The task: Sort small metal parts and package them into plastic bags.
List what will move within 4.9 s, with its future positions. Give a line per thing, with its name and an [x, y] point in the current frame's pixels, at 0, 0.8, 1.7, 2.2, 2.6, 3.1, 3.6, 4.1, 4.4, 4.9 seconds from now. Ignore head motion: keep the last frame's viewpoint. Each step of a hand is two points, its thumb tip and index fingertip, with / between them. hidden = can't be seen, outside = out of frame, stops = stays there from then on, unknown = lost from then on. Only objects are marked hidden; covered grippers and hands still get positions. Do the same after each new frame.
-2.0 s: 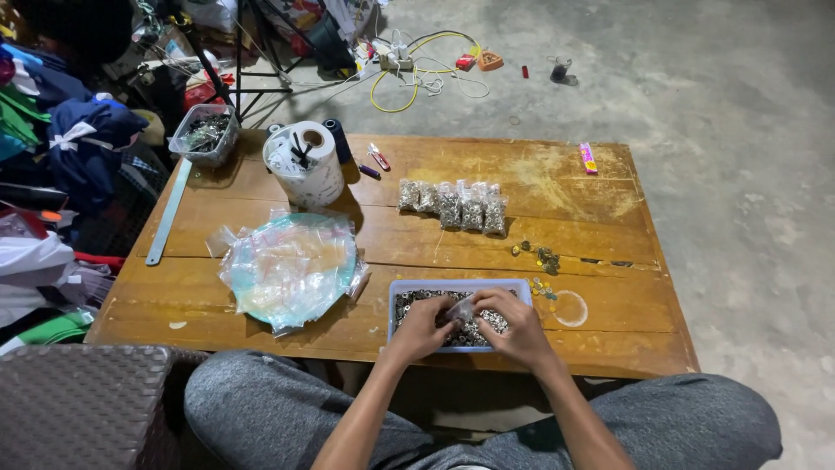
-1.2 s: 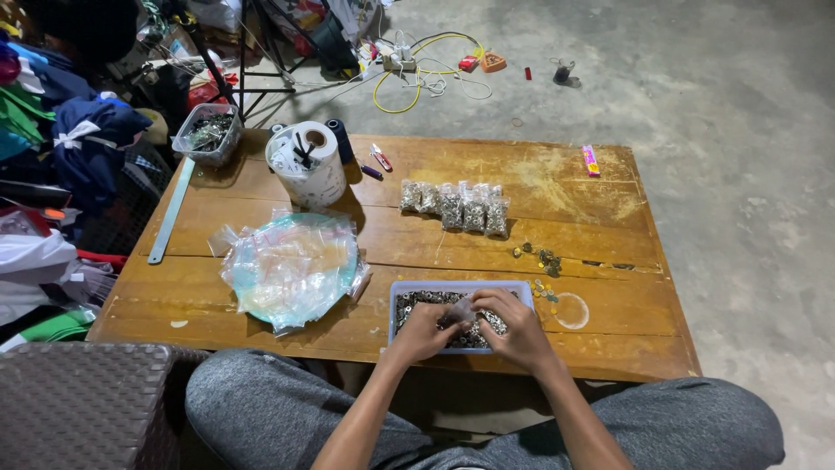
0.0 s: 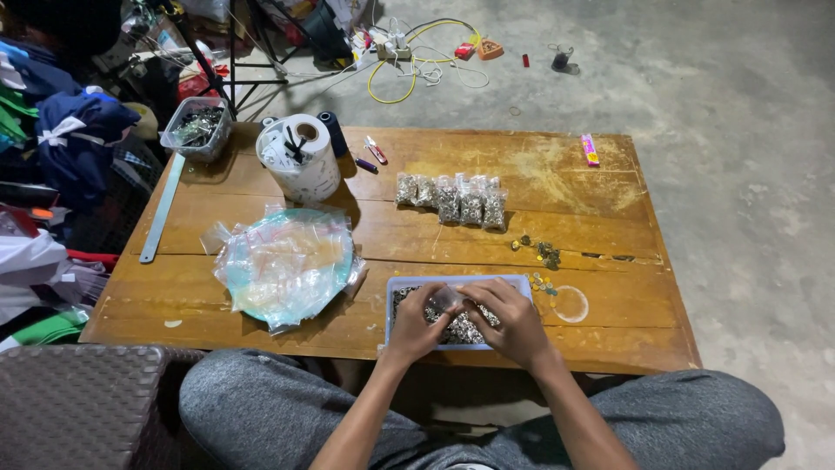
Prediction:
small clear plastic bag: [446, 300] [438, 300] [433, 293] [457, 305] [450, 301] [400, 286] [398, 284] [416, 297] [433, 297] [443, 305]
left hand: [458, 310]/[452, 288] [457, 308]/[446, 286] [450, 288]/[451, 277] [462, 317]/[465, 293] [465, 304]/[461, 287] [418, 277]/[410, 270] [420, 279]/[411, 271] [438, 291]/[433, 285] [453, 298]/[446, 287] [466, 309]/[455, 293]
right hand: [464, 309]/[454, 294] [464, 295]/[459, 272] [467, 318]/[463, 308] [478, 296]/[475, 287] [482, 293]/[476, 287] [432, 327]/[429, 317] [451, 328]/[453, 322] [438, 338]/[447, 325] [481, 332]/[474, 324] [478, 333]/[474, 301]

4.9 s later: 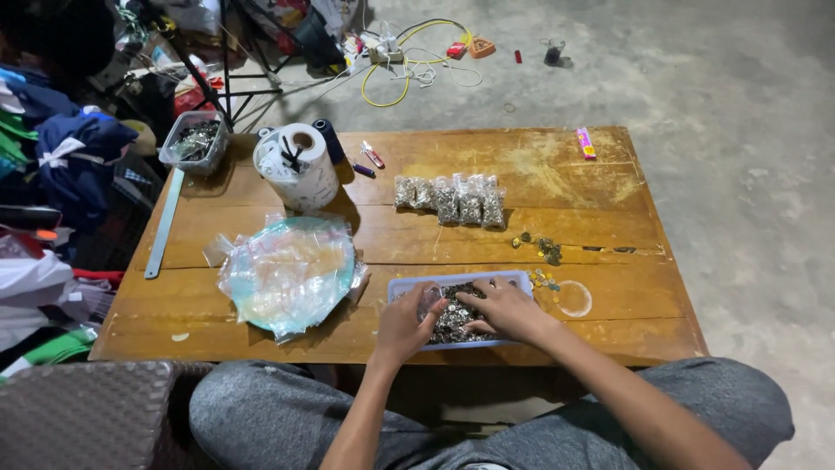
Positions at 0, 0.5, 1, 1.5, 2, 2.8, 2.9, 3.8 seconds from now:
small clear plastic bag: [429, 300] [430, 297] [438, 296] [434, 298] [434, 297] [439, 302] [441, 301] [449, 311]
left hand: [451, 304]/[441, 289] [449, 301]/[441, 286] [458, 303]/[448, 293] [453, 301]/[444, 289] [455, 303]/[444, 289] [455, 309]/[447, 289] [456, 309]/[447, 290] [453, 322]/[454, 299]
right hand: [465, 328]/[461, 297] [469, 306]/[458, 302] [471, 301]/[457, 297] [473, 314]/[465, 304] [482, 316]/[479, 311] [478, 313]/[485, 312] [479, 313]/[486, 310] [465, 311]/[447, 300]

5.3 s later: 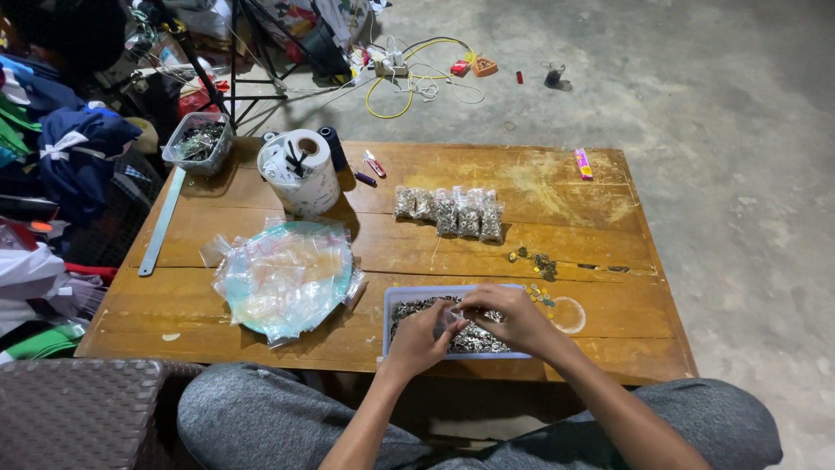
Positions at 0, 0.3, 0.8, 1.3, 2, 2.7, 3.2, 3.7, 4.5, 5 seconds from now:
left hand: [460, 328]/[457, 310] [458, 337]/[461, 317] [455, 337]/[463, 309] [458, 337]/[463, 313] [459, 333]/[463, 322] [455, 327]/[458, 308] [459, 328]/[466, 321] [462, 338]/[467, 301] [464, 321]/[459, 304] [464, 312]/[449, 295]
right hand: [470, 319]/[456, 310] [461, 329]/[450, 320] [461, 345]/[453, 334] [475, 326]/[465, 317] [469, 338]/[459, 322] [470, 334]/[459, 315] [473, 329]/[461, 313] [471, 328]/[459, 312] [469, 321]/[453, 297] [491, 336]/[488, 331]

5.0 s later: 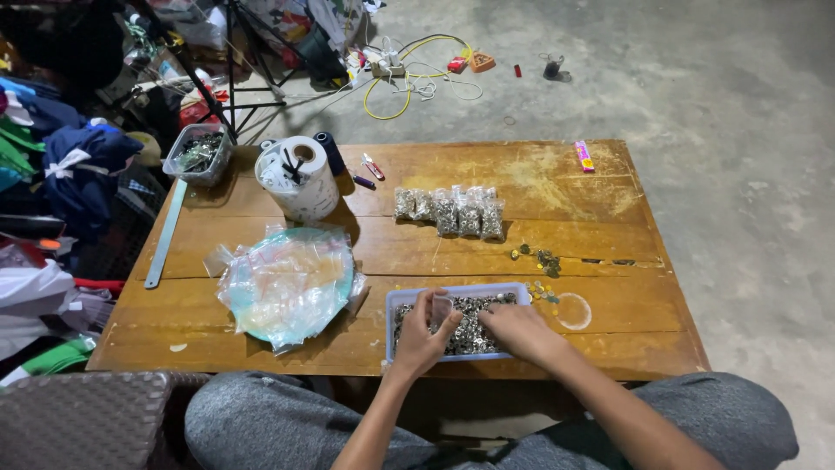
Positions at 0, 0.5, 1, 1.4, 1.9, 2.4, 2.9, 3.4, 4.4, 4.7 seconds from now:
small clear plastic bag: [440, 311] [444, 317] [453, 320] [447, 320] [454, 321] [455, 328] [454, 318] stops
left hand: [463, 312]/[449, 295] [464, 314]/[460, 309] [468, 324]/[464, 312] [470, 321]/[458, 312] [469, 329]/[461, 312] [473, 333]/[465, 318] [472, 324]/[462, 312] [478, 331]/[463, 314] [478, 338]/[466, 316] [474, 329]/[465, 316]
right hand: [493, 334]/[490, 330] [481, 316]/[477, 312] [471, 317]/[467, 299] [485, 335]/[479, 329] [479, 317]/[477, 314] [470, 325]/[464, 317] [479, 329]/[480, 324] [502, 329]/[480, 322] [464, 325]/[464, 311] [482, 333]/[478, 316]

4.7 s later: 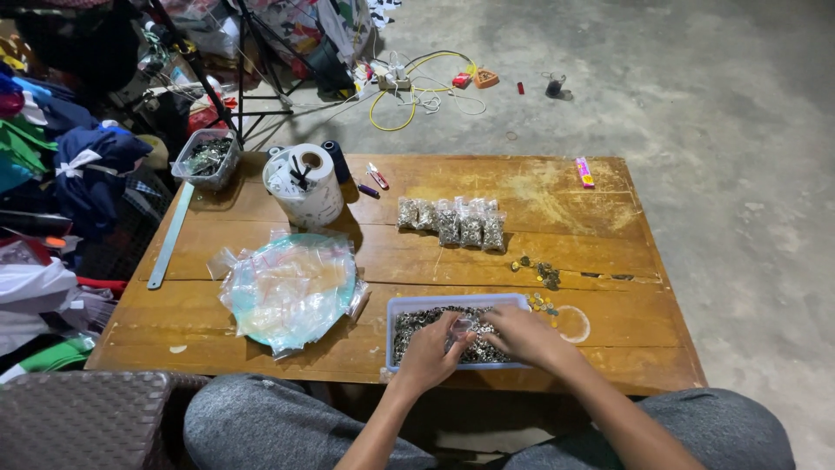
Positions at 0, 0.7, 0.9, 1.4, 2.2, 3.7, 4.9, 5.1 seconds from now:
right hand: [483, 341]/[479, 324] [473, 334]/[466, 323] [474, 336]/[465, 324] [488, 343]/[491, 347] [482, 335]/[475, 322] [483, 336]/[480, 327] [473, 343]/[470, 331] [474, 339]/[469, 324]

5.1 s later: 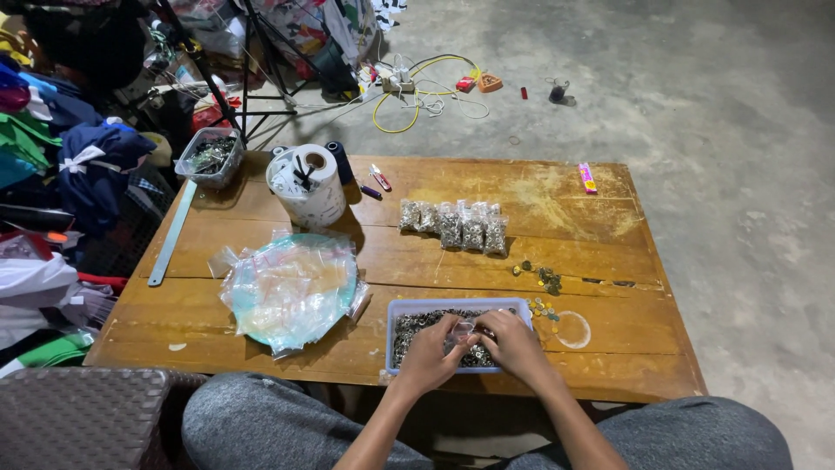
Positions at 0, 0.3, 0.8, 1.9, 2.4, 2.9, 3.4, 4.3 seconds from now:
right hand: [478, 341]/[473, 326] [480, 319]/[476, 308] [481, 321]/[474, 305] [486, 334]/[476, 323] [486, 336]/[479, 331] [473, 341]/[467, 323] [468, 354]/[460, 340] [481, 344]/[471, 328]

